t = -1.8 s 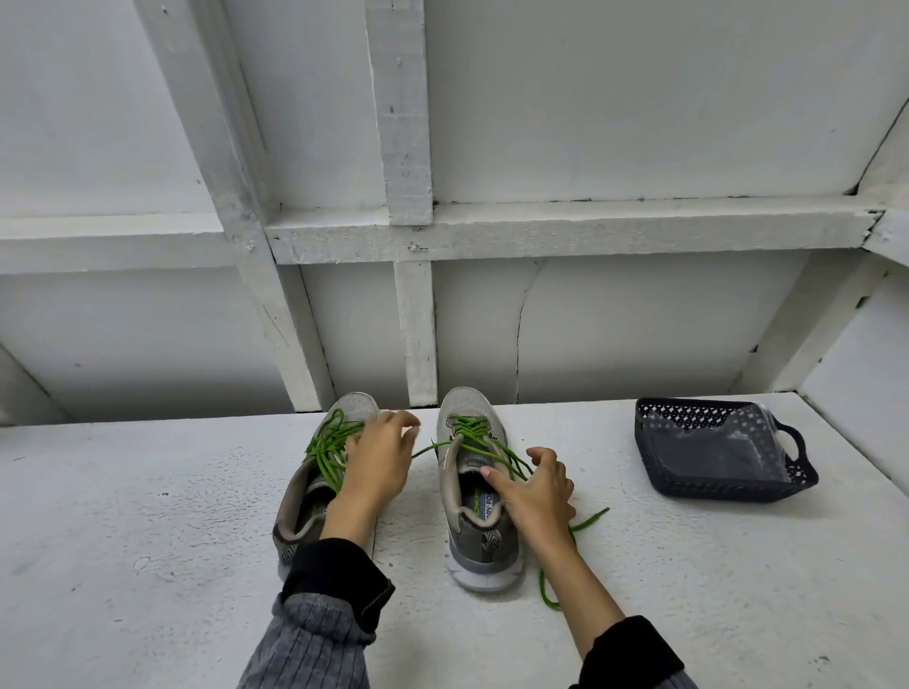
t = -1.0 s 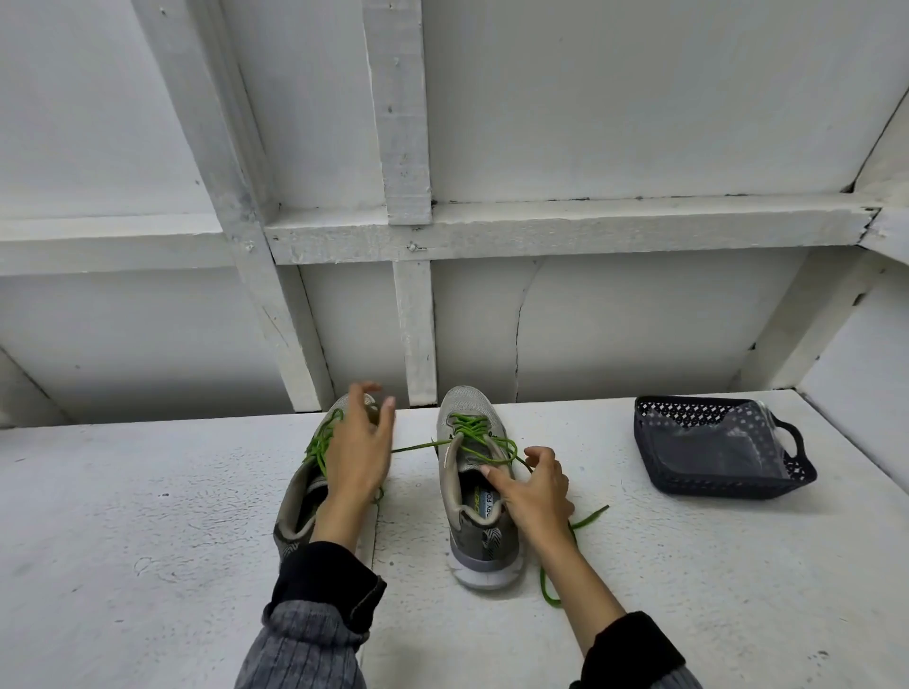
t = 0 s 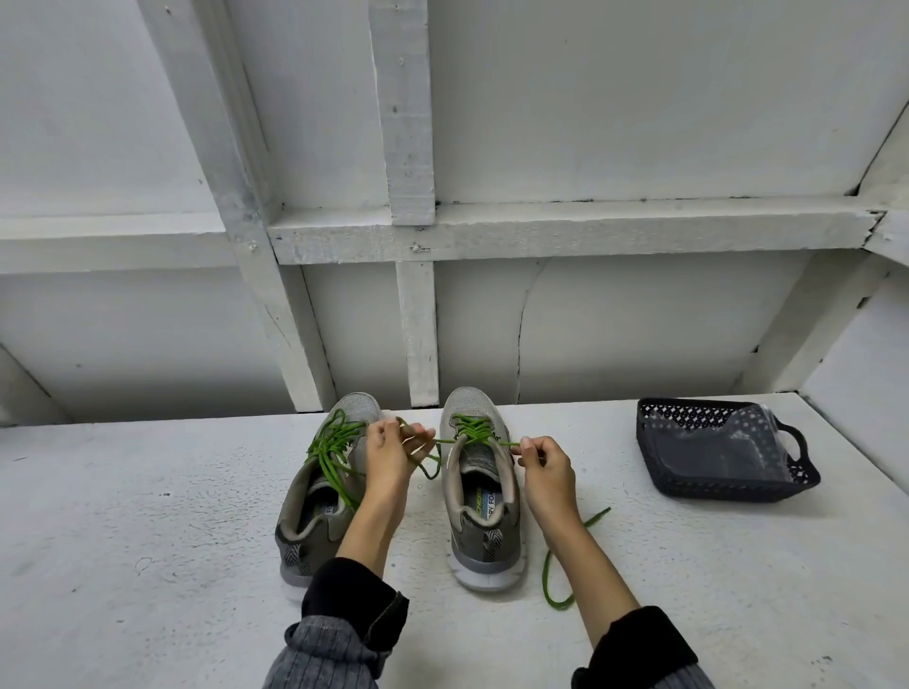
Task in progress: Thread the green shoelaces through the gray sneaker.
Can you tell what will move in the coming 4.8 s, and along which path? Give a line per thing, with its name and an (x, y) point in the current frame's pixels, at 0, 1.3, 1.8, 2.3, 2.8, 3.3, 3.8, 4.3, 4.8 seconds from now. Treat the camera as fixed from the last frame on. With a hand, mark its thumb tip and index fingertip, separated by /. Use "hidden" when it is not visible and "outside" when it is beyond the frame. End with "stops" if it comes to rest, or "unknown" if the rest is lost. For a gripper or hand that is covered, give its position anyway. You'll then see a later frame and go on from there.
green shoelace: (476, 436) (472, 433) (461, 431) (459, 430) (471, 425) (458, 418) (472, 423) (472, 429) (478, 431)
left hand: (391, 421)/(405, 425) (399, 431)/(408, 448) (445, 422)/(444, 423) (444, 418)/(436, 413) (372, 398)/(390, 396) (426, 412)/(416, 404) (345, 366)/(360, 398) (349, 363)/(353, 362) (469, 427)/(472, 428)
right hand: (523, 439)/(516, 456) (497, 445)/(503, 447) (473, 422)/(472, 407) (451, 430)/(453, 437) (507, 432)/(508, 445) (455, 421)/(441, 385) (520, 404)/(502, 413) (498, 428)/(497, 400) (503, 444)/(501, 455)

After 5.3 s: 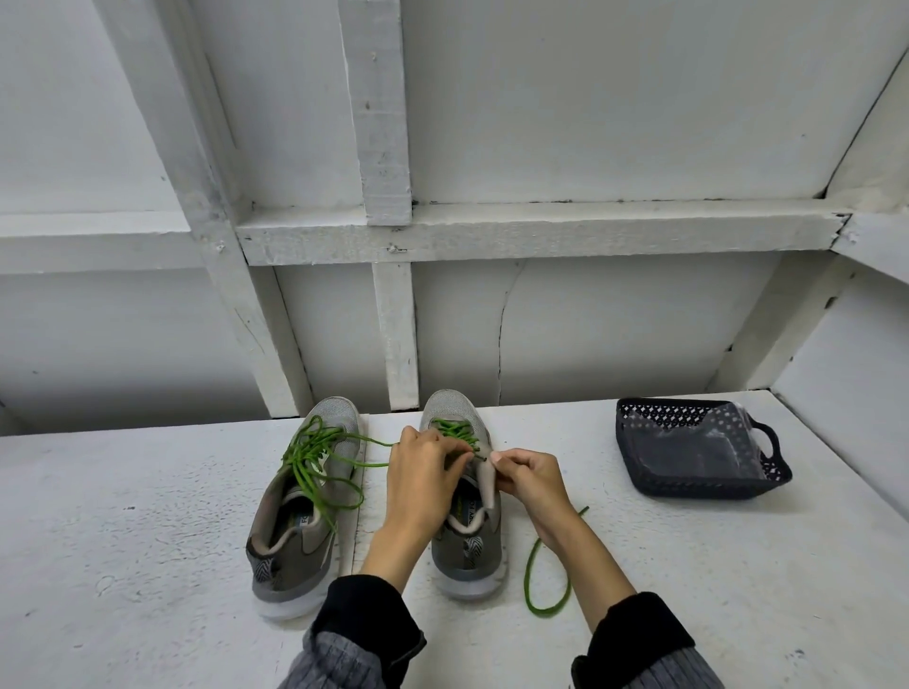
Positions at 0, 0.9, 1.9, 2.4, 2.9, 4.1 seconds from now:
green shoelace: (456, 433) (458, 434) (455, 440) (477, 446) stops
left hand: (471, 444)/(471, 440) (477, 455)/(474, 452) (440, 450)/(427, 433) (436, 453)/(431, 437) (431, 451)/(431, 437) (445, 458)/(430, 457)
right hand: (492, 457)/(484, 462) (489, 457)/(483, 457) (494, 450)/(491, 451) (544, 348)/(522, 356) (506, 498)/(509, 511) (561, 471)/(555, 476)

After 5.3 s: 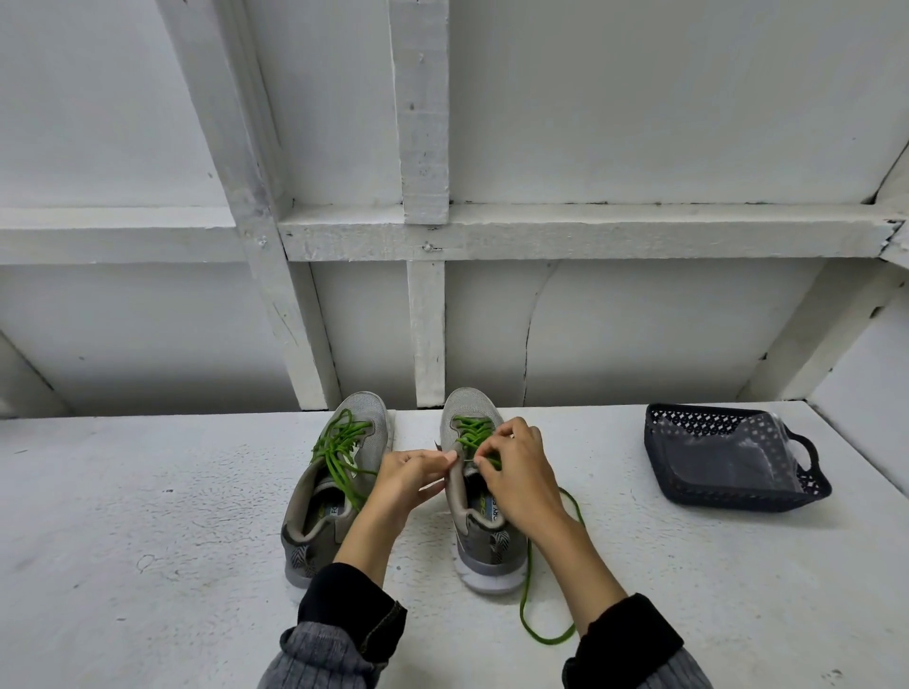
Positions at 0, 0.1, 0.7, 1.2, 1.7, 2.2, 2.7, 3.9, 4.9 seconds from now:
gray sneaker: (481, 494) (481, 494) (481, 494) (482, 494) (480, 495) (482, 494) (485, 494) (523, 553) (519, 550)
green shoelace: (474, 436) (474, 436) (475, 434) (478, 439) (477, 439) (476, 444) (481, 442) (517, 489) (512, 487)
left hand: (455, 456)/(456, 456) (456, 455)/(456, 456) (453, 455)/(459, 458) (382, 416)/(396, 424) (438, 444)/(443, 469) (399, 395)/(391, 413) (442, 448)/(449, 462) (481, 499)/(482, 506) (486, 465)/(489, 465)
right hand: (476, 450)/(476, 452) (474, 448)/(474, 450) (469, 449)/(468, 445) (477, 462)/(509, 436) (476, 462)/(515, 443) (475, 466)/(518, 451) (518, 463)/(515, 472) (554, 500)/(553, 527) (533, 473)/(525, 475)

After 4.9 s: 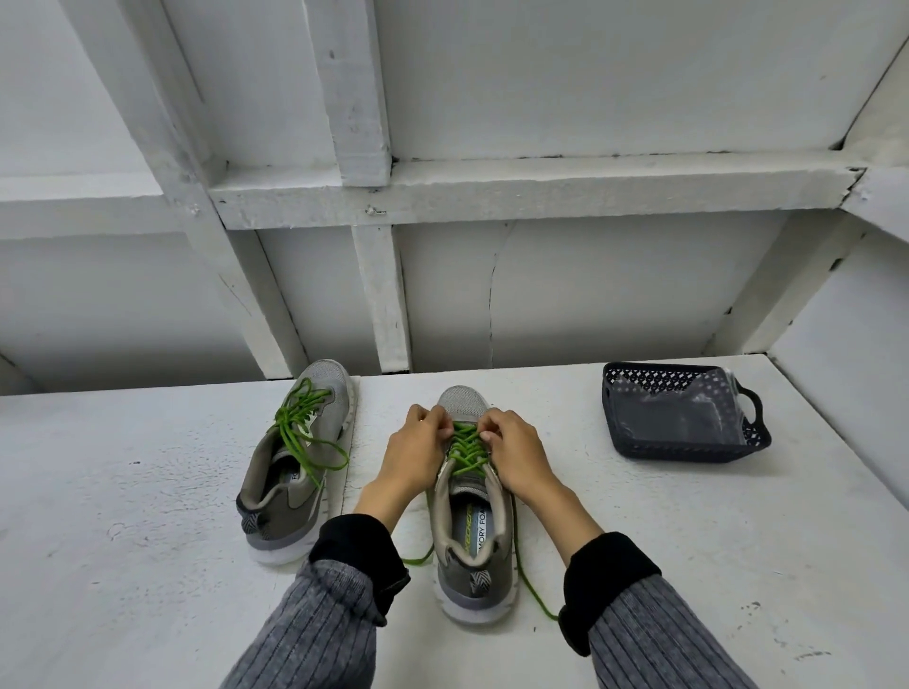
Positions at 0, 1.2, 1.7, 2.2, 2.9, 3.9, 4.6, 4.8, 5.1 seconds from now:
left hand: (442, 429)/(445, 428) (450, 421)/(449, 427) (452, 438)/(456, 438) (449, 439)/(452, 446) (449, 434)/(451, 442) (452, 443)/(455, 445) (450, 435)/(456, 441) stops

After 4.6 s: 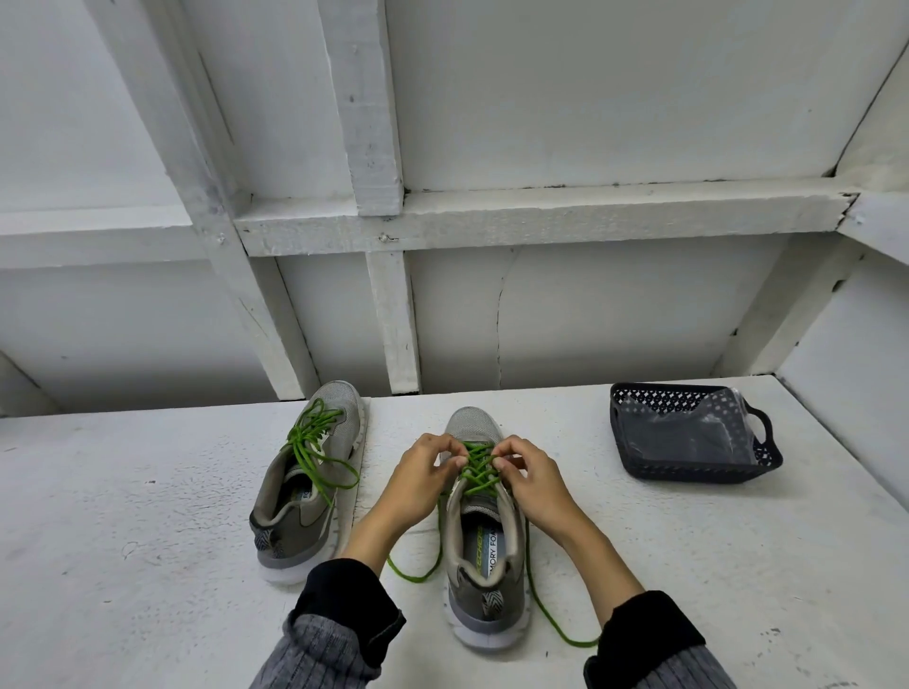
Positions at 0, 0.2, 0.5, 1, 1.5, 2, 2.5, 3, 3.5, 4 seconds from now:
right hand: (495, 459)/(491, 460) (495, 458)/(491, 459) (495, 466)/(489, 464) (497, 464)/(504, 463) (495, 473)/(490, 475) (505, 475)/(494, 470) (505, 458)/(499, 461) (493, 455)/(492, 459) (497, 468)/(486, 463) (500, 464)/(490, 465)

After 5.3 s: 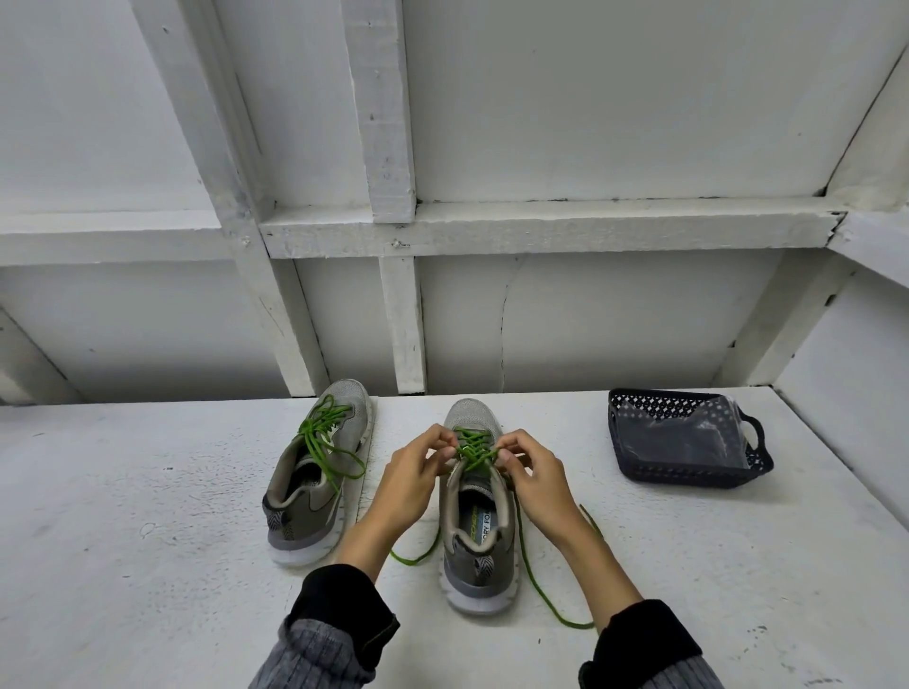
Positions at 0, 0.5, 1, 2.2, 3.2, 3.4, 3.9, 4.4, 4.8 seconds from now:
gray sneaker: (477, 509) (475, 506) (474, 498) (475, 499) (473, 496) (472, 495) (470, 487) stops
left hand: (449, 449)/(458, 451) (446, 451)/(454, 452) (445, 449)/(441, 471) (467, 496)/(459, 480) (463, 468)/(459, 462) (465, 461)/(459, 456) (456, 481)/(446, 461) (451, 475)/(458, 451) (462, 451)/(458, 447)
right hand: (501, 451)/(493, 451) (498, 454)/(493, 453) (502, 455)/(497, 455) (509, 469)/(502, 470) (477, 475)/(483, 458) (478, 463)/(482, 448) (484, 461)/(483, 463) (488, 458)/(485, 457) (486, 461)/(485, 452)

